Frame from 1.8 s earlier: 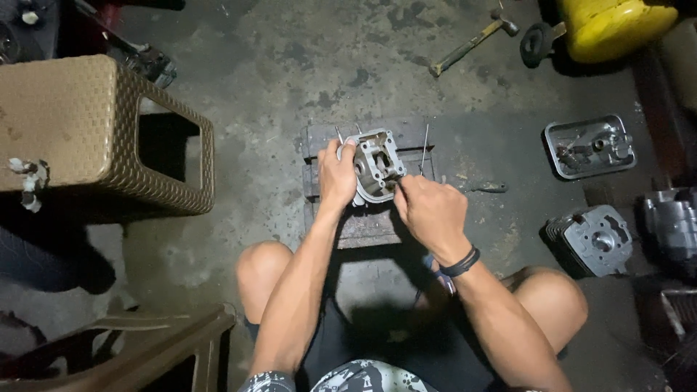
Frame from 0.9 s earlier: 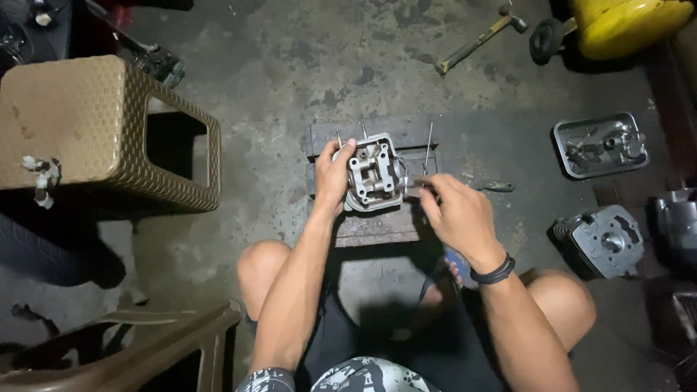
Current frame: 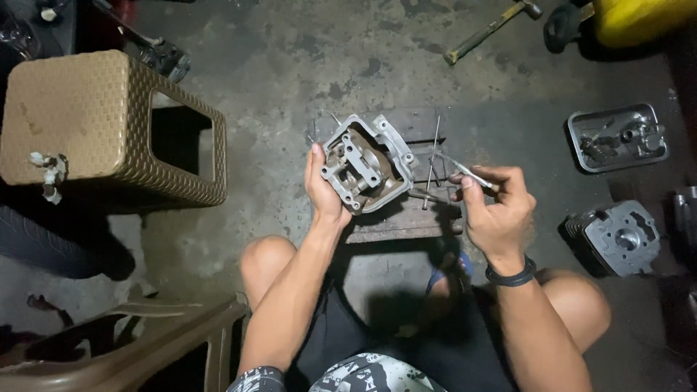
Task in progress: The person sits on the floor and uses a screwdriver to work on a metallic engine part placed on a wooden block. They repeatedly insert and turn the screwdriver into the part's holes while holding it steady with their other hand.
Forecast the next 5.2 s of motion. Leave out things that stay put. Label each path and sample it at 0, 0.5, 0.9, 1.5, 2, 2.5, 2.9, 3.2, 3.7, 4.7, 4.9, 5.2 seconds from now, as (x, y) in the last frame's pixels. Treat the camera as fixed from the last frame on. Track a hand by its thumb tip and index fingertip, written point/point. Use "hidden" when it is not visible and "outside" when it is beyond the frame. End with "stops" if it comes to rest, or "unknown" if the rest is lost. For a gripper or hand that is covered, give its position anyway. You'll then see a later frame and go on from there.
slim metal screwdriver tool: (468, 173) (431, 185) (433, 186) (415, 187) (402, 193) (402, 192) (399, 191) (399, 190) (398, 195) (402, 183) stops
left hand: (317, 145)/(332, 150) (302, 145)/(320, 158) (300, 148)/(319, 156) (329, 151)/(333, 156) (342, 149)/(345, 153) (344, 149)/(345, 152) (342, 149)/(344, 152) (343, 149)/(345, 154) (344, 149)/(346, 152) (338, 146)/(342, 151) stops
right hand: (472, 173)/(480, 169) (436, 187)/(440, 178) (443, 187)/(442, 179) (420, 192)/(419, 183) (405, 201)/(404, 193) (405, 195)/(401, 190) (400, 198)/(404, 199) (399, 195)/(404, 193) (396, 200)/(397, 196) (407, 192)/(405, 189) (393, 196)/(389, 186) (395, 193)/(391, 186)

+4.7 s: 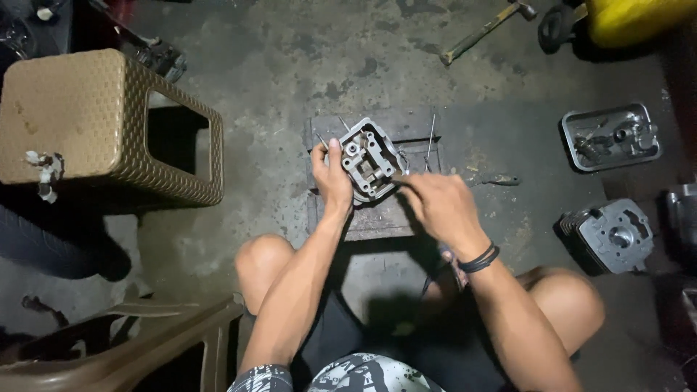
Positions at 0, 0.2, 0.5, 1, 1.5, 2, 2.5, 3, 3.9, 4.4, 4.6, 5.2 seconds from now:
slim metal screwdriver tool: (396, 181) (393, 187) (393, 184) (390, 189) (392, 191) (390, 193) (391, 193) (392, 190) (416, 172) stops
right hand: (401, 190)/(400, 187) (388, 194)/(384, 184) (390, 191)/(386, 184) (389, 196)/(387, 191) (390, 199)/(387, 191) (384, 200)/(382, 192) (384, 200)/(385, 195) (385, 198)/(385, 192) (409, 177)/(415, 176) (400, 179)/(409, 185) stops

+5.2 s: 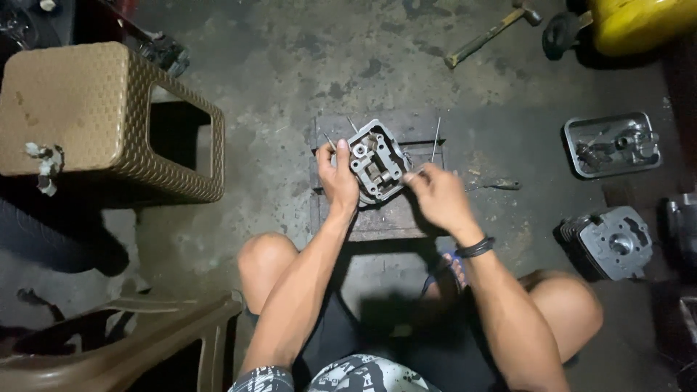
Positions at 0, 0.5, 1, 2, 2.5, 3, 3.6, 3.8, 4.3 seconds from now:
right hand: (408, 179)/(413, 185) (403, 181)/(406, 184) (412, 174)/(416, 178) (417, 174)/(420, 170) (411, 177)/(414, 180) (410, 178)/(411, 181) (413, 178)/(416, 181) (406, 181)/(409, 183) (409, 180)/(416, 181)

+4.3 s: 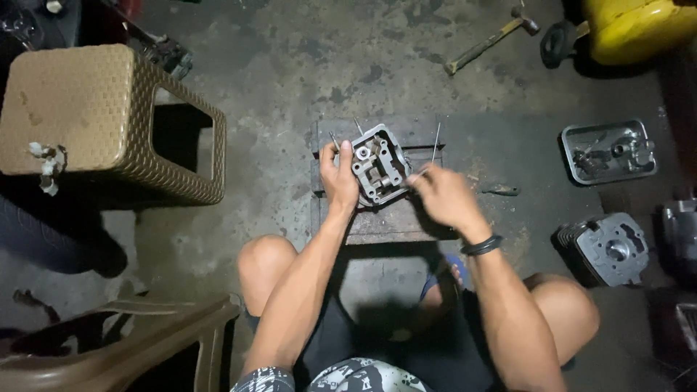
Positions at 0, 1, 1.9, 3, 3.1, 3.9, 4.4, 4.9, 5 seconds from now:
slim metal screwdriver tool: (419, 174) (420, 175) (431, 171) (426, 173) (412, 182) (412, 181) (410, 183) (407, 183) (412, 177)
right hand: (409, 184)/(415, 185) (413, 183)/(416, 183) (426, 177)/(427, 175) (419, 182)/(421, 181) (403, 188)/(406, 186) (404, 189)/(407, 184) (405, 190)/(408, 188) (401, 189)/(402, 186) (407, 187)/(408, 183)

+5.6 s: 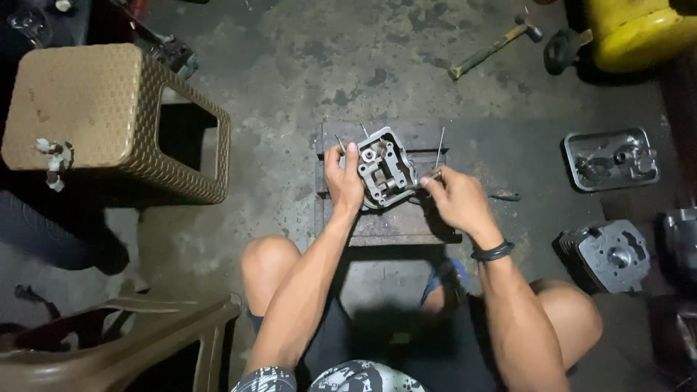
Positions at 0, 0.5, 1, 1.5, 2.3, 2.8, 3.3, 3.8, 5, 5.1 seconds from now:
slim metal screwdriver tool: (432, 175) (435, 178) (419, 188) (425, 186) (438, 179) (423, 188) (424, 182) (421, 183) (458, 167) (461, 164)
left hand: (353, 146)/(354, 153) (354, 147)/(355, 153) (355, 147)/(356, 151) (355, 146)/(356, 151) (357, 148)/(357, 153) (358, 148)/(357, 152) (359, 146)/(357, 151) (361, 147)/(358, 151) (356, 153)/(352, 154) (360, 160)/(355, 158)
right hand: (426, 184)/(430, 185) (428, 186)/(431, 185) (414, 198)/(418, 193) (418, 190)/(427, 188) (434, 187)/(443, 185) (420, 195)/(428, 195) (423, 189)/(434, 194) (417, 190)/(428, 196) (467, 175)/(462, 162) (474, 170)/(468, 158)

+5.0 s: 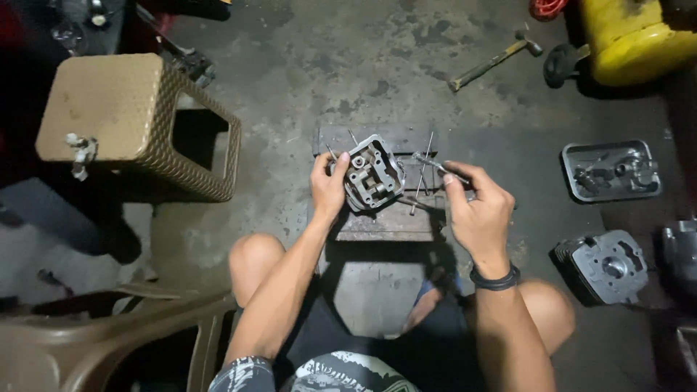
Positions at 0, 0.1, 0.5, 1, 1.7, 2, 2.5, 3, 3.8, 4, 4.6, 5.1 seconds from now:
silver engine cylinder head with studs: (369, 175) (370, 177) (372, 200) (365, 198) (360, 192) stops
slim metal screwdriver tool: (443, 169) (446, 165) (449, 157) (436, 170) (422, 206) (408, 219) (384, 213) (376, 211) stops
left hand: (346, 155)/(343, 157) (351, 162)/(345, 160) (353, 196)/(337, 174) (362, 182)/(342, 165) (351, 190)/(328, 171) (350, 182)/(329, 165) stops
right hand: (452, 176)/(447, 164) (458, 172)/(453, 160) (456, 167)/(458, 154) (447, 177)/(448, 166) (431, 207)/(435, 203) (411, 223)/(412, 217) (382, 217)/(382, 211) (377, 217)/(377, 213) (375, 215)/(375, 213) (378, 214)/(377, 208) stops

